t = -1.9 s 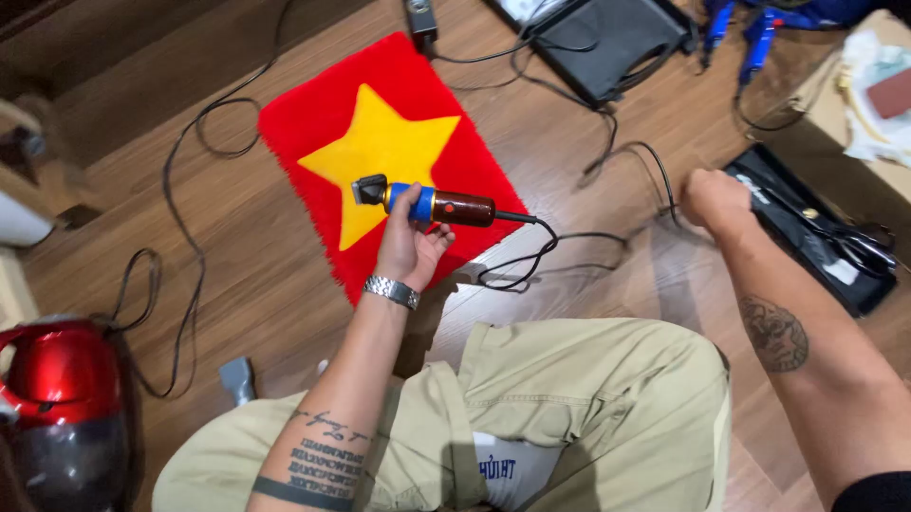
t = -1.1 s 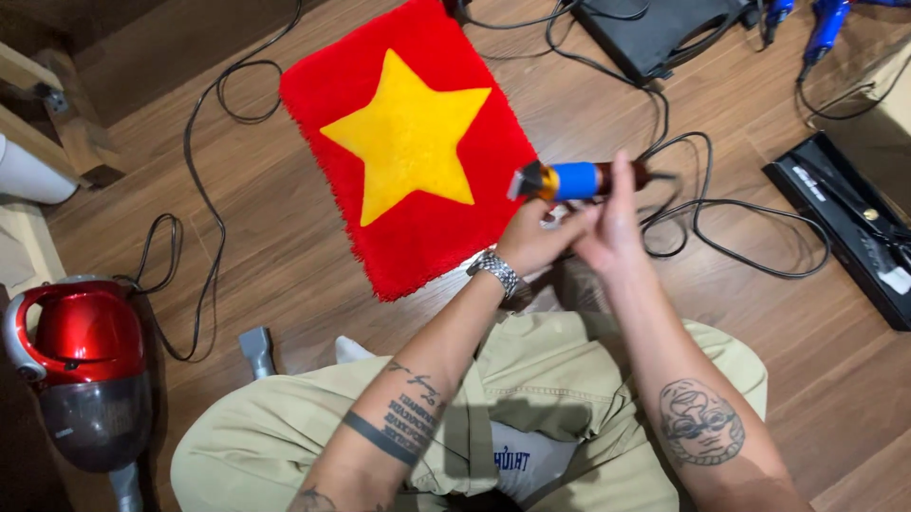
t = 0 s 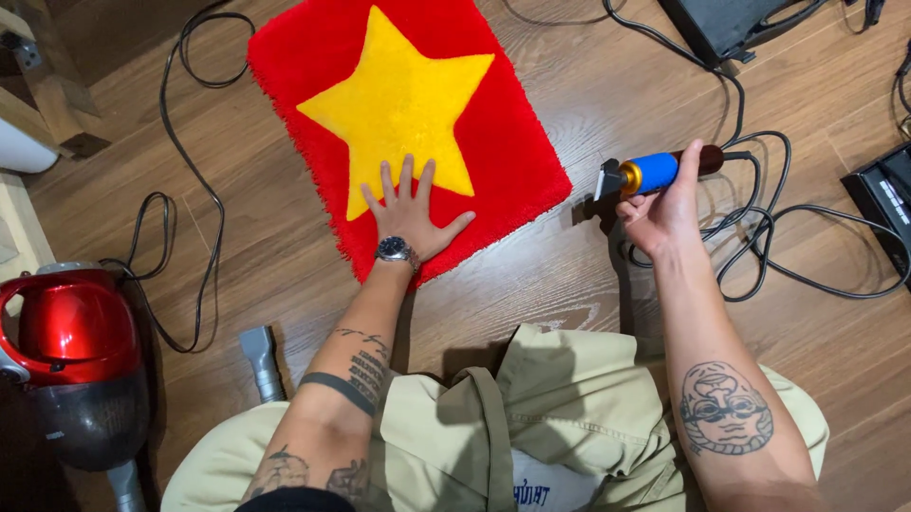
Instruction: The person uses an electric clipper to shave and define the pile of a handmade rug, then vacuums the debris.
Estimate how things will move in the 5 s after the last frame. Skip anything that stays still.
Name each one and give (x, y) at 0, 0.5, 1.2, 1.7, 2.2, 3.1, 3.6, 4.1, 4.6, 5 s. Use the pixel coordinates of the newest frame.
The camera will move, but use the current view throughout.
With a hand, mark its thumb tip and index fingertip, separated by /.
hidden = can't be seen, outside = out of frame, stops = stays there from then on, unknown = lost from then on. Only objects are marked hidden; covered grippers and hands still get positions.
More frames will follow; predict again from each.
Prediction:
corded electric clipper with blue band: (662, 169) (638, 169) (636, 152) (633, 154) (631, 157) (613, 162) (634, 150) (623, 149) (602, 156) (583, 168)
red rug with yellow star: (406, 121) (387, 115) (391, 115) (388, 116) stops
left hand: (471, 220)/(429, 162) (515, 195)/(531, 161) (515, 195)/(534, 164) (512, 189)/(533, 160) (507, 183)/(527, 154) (504, 179)/(525, 152) (506, 173)/(526, 146) stops
right hand: (706, 142)/(635, 166) (673, 138)/(625, 165) (611, 138)/(635, 143) (606, 140)/(633, 145) (604, 144)/(630, 147) (581, 152)/(611, 152) (602, 140)/(636, 138) (592, 140)/(625, 138) (568, 150)/(601, 147) (550, 166)/(580, 162)

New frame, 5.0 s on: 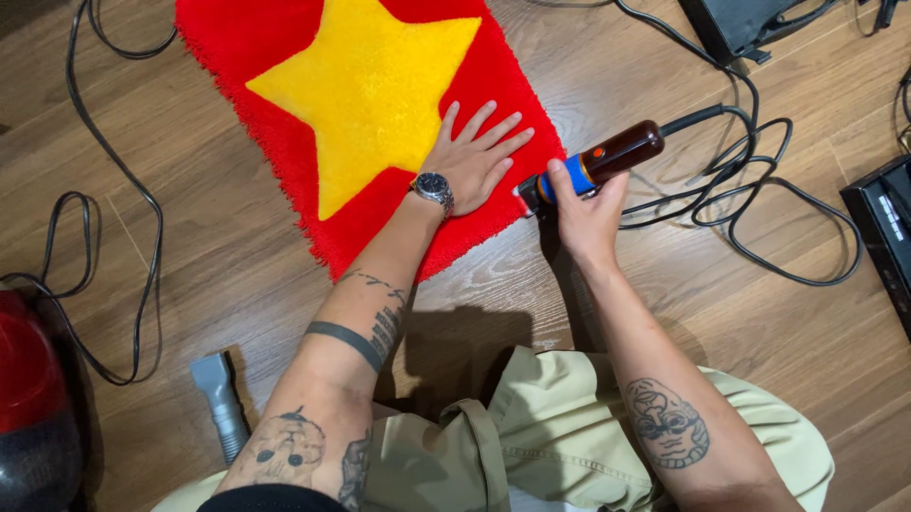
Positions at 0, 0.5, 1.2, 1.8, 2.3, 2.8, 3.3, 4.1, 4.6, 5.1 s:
corded electric clipper with blue band: (592, 166) (637, 161) (605, 174) (580, 192) (679, 162) (672, 160) (670, 163) (655, 166) (643, 175) (654, 177)
right hand: (556, 163)/(588, 159) (610, 150)/(635, 150) (579, 166)/(604, 164) (556, 188)/(578, 181) (666, 155)/(677, 152) (670, 137)/(662, 148) (666, 140)/(669, 152) (651, 145)/(653, 157) (644, 154)/(643, 167) (660, 154)/(656, 167)

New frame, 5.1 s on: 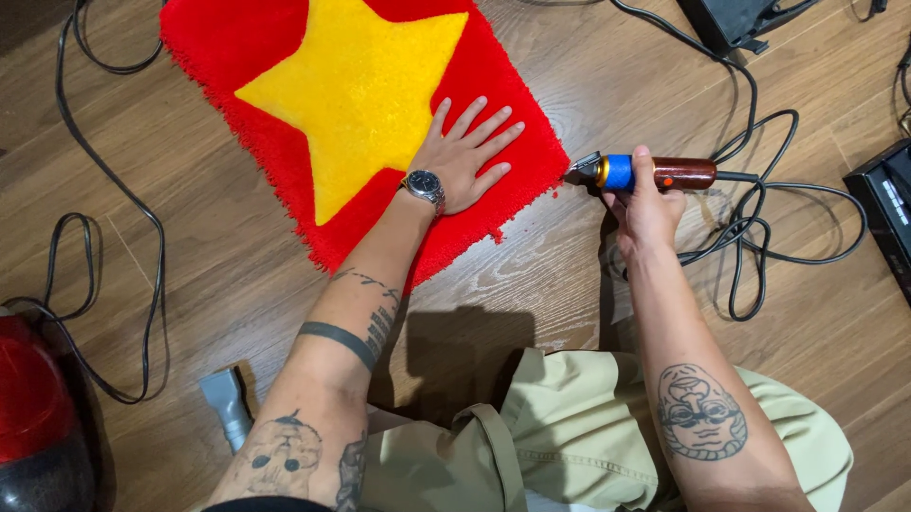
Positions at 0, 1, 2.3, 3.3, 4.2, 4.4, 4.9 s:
corded electric clipper with blue band: (641, 172) (617, 190) (595, 204) (613, 212) (586, 219) (579, 221) (555, 231)
left hand: (508, 166)/(520, 125) (506, 166)/(520, 125) (505, 166)/(518, 124) (437, 208)/(441, 154) (433, 218)/(433, 162) stops
right hand: (645, 149)/(642, 163) (615, 169)/(615, 181) (594, 183)/(599, 195) (614, 189)/(615, 203) (585, 196)/(591, 209) (578, 199)/(583, 211) (556, 209)/(566, 217)

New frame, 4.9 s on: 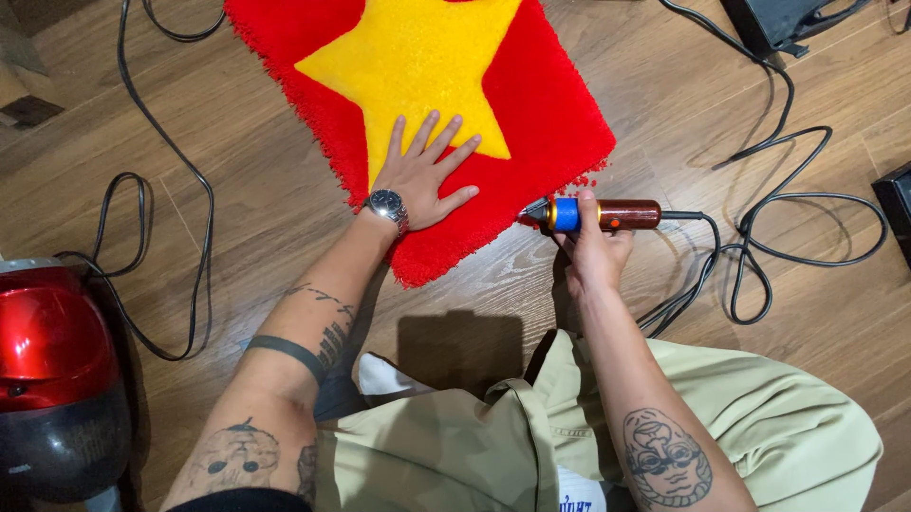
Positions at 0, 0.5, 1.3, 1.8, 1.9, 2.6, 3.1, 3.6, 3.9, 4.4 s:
corded electric clipper with blue band: (591, 215) (631, 198) (610, 204) (591, 214) (588, 216) (591, 219) (582, 218) (565, 229) (560, 233) (581, 227)
right hand: (594, 192)/(601, 202) (632, 174)/(634, 191) (611, 181)/(613, 194) (591, 190)/(593, 203) (587, 193)/(590, 205) (587, 196)/(593, 207) (580, 196)/(583, 207) (562, 208)/(572, 220) (557, 212)/(565, 224) (579, 207)/(584, 219)

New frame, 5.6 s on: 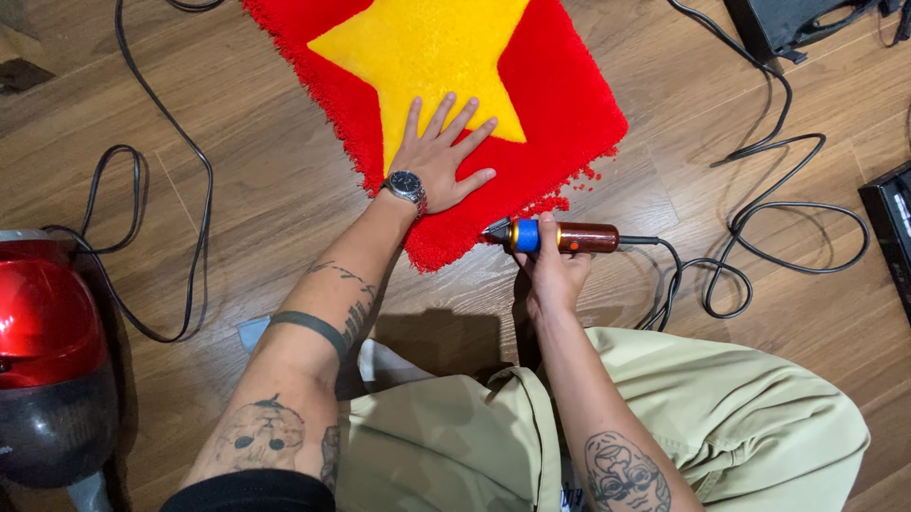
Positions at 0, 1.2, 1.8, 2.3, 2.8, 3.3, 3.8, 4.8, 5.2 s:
corded electric clipper with blue band: (551, 236) (538, 246) (518, 261) (583, 224) (564, 232) (548, 243) (528, 254) (541, 255) (536, 256)
left hand: (492, 174)/(492, 119) (455, 191)/(450, 126) (464, 184)/(456, 121) (477, 172)/(466, 109) stops
right hand: (549, 216)/(556, 226) (536, 226)/(544, 234) (519, 241)/(531, 249) (586, 203)/(595, 216) (565, 211)/(572, 223) (547, 222)/(557, 232) (528, 235)/(537, 244) (539, 236)/(552, 245) (536, 236)/(547, 247)

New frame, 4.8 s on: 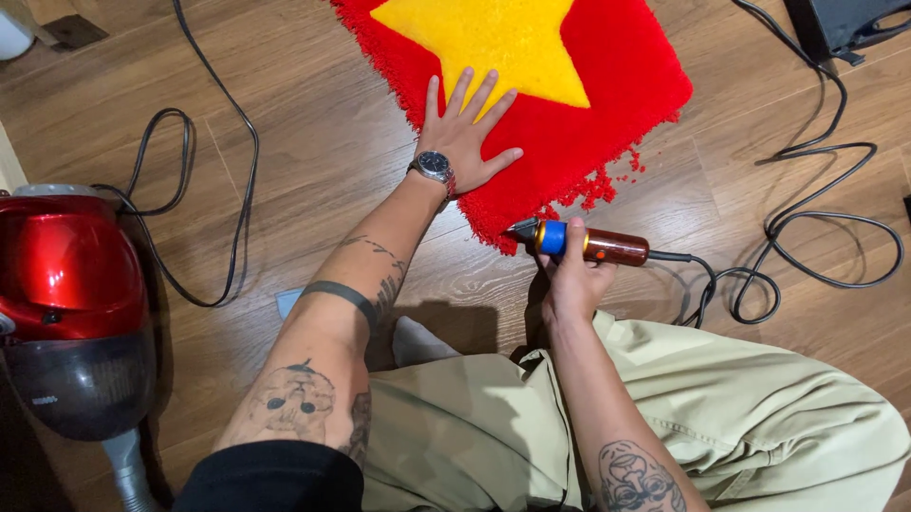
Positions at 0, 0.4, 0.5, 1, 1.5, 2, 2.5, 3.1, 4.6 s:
corded electric clipper with blue band: (576, 242) (571, 242) (567, 243) (612, 228) (638, 195) (627, 199) (648, 191) (638, 194) (619, 203)
right hand: (577, 221)/(587, 233) (573, 222)/(582, 235) (569, 224)/(579, 236) (612, 207)/(616, 218) (644, 170)/(638, 187) (629, 175)/(629, 192) (652, 166)/(652, 185) (640, 169)/(642, 184) (619, 178)/(623, 191)

